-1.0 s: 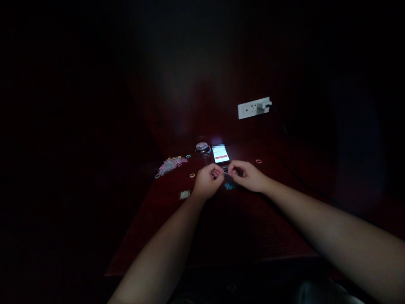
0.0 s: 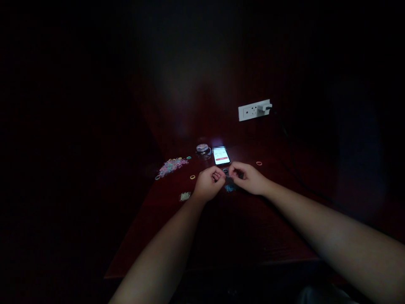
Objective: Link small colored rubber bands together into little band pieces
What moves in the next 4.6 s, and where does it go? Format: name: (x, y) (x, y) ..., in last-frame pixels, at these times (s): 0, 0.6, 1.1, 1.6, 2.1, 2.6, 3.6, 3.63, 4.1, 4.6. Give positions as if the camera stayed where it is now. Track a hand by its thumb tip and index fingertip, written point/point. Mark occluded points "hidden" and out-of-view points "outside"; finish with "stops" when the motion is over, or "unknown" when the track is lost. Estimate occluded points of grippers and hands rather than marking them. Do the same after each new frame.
small pink-purple rubber band piece: (228, 177) (228, 175) (227, 175) (200, 177) (203, 190) (203, 191) hidden hidden hidden hidden
left hand: (224, 177)/(225, 177) (225, 177)/(225, 178) (224, 177)/(224, 177) (199, 179)/(200, 178) (199, 191)/(201, 191) (199, 193)/(200, 193) (203, 195)/(205, 187) (203, 195)/(205, 187) (198, 195)/(201, 191) (195, 196)/(198, 192)

